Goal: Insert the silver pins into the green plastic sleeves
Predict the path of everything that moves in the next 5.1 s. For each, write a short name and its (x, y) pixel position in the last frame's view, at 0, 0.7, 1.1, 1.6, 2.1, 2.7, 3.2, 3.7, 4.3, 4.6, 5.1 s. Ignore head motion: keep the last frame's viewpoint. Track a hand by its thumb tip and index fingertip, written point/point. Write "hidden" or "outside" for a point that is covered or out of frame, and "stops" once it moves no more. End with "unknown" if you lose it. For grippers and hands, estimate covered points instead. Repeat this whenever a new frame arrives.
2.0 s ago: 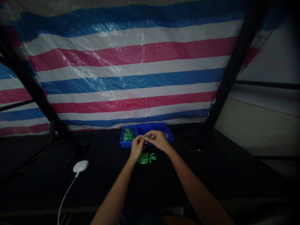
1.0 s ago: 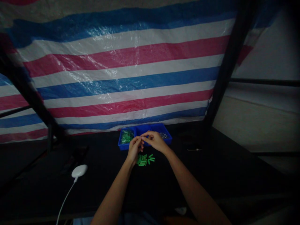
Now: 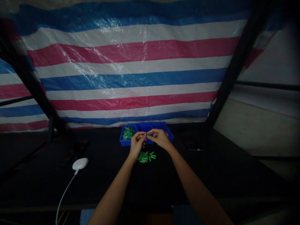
green plastic sleeve: hidden hidden hidden (146, 154) (147, 141) (147, 136) stops
right hand: (147, 136)/(147, 135) (150, 135)/(149, 133) (147, 151)/(145, 149) (148, 156)/(145, 154) (148, 143)/(147, 143) (148, 136)/(147, 135) (148, 135)/(148, 135) (148, 137)/(146, 137) (149, 136)/(147, 134) (149, 135)/(147, 135) (148, 135)/(148, 137)

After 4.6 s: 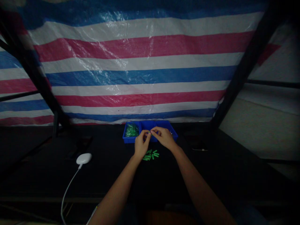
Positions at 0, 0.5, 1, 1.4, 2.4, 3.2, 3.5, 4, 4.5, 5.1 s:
green plastic sleeve: hidden hidden hidden hidden hidden (151, 151) (150, 150) (153, 137) (154, 135) (153, 134)
right hand: (152, 132)/(151, 132) (151, 133)/(152, 134) (151, 133)/(150, 134) (152, 134)/(150, 134) (155, 134)/(153, 133) (153, 150)/(150, 148) (151, 151)/(150, 151) (154, 139)/(154, 140) (156, 134)/(155, 134) (154, 137)/(153, 132)

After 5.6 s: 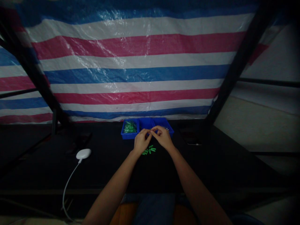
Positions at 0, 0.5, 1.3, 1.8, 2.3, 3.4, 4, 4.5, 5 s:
left hand: (152, 134)/(152, 133) (151, 132)/(151, 131) (153, 133)/(152, 133) (152, 133)/(152, 133) (150, 132)/(151, 131) (150, 132)/(151, 131) (148, 130)/(149, 129) stops
right hand: (152, 132)/(151, 131) (152, 132)/(151, 130) (152, 135)/(150, 134) (152, 134)/(150, 132) (152, 131)/(152, 129) (156, 128)/(155, 127) (154, 132)/(152, 130) (154, 146)/(151, 144) (152, 145)/(150, 144)

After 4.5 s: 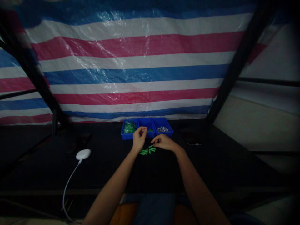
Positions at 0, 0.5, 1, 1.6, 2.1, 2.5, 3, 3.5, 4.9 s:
green plastic sleeve: (151, 146) (150, 143) (151, 132) (152, 131) (152, 131) (152, 131) (151, 132) (152, 131) (153, 131)
left hand: (147, 129)/(147, 129) (147, 130)/(148, 130) (151, 132)/(151, 133) (152, 134)/(152, 133) (151, 135)/(152, 133) (152, 135)/(153, 134) (152, 136)/(153, 135) (153, 135)/(153, 135) (153, 133)/(152, 135)
right hand: (154, 146)/(151, 144) (152, 145)/(150, 144) (153, 135)/(152, 133) (153, 134)/(152, 131) (152, 134)/(151, 129) (152, 134)/(150, 130) (152, 134)/(150, 132) (154, 133)/(152, 132) (153, 134)/(152, 134)

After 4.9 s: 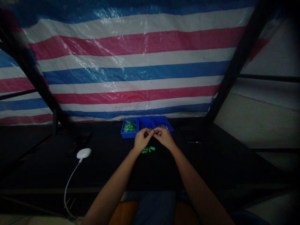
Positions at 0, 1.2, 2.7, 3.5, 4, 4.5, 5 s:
green plastic sleeve: hidden hidden hidden hidden (152, 148) (151, 146) (150, 130)
left hand: (153, 132)/(152, 133) (153, 133)/(154, 134) (150, 132)/(150, 133) (146, 127)/(147, 130) (145, 127)/(147, 130) (145, 127)/(148, 131) (148, 128)/(149, 132)
right hand: (153, 133)/(152, 132) (152, 132)/(151, 130) (151, 134)/(150, 133) (153, 131)/(153, 130) (154, 147)/(151, 144) (153, 151)/(149, 146) (153, 134)/(151, 130)

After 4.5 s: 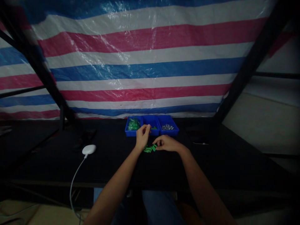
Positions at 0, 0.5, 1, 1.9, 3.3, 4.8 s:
green plastic sleeve: (155, 145) (155, 129) stops
left hand: (149, 126)/(152, 129) (152, 127)/(153, 131) (157, 131)/(156, 132) stops
right hand: (157, 150)/(153, 145) (157, 133)/(155, 129) (157, 131)/(155, 127) (157, 132)/(155, 129) (156, 129)/(156, 126) (156, 129)/(154, 129)

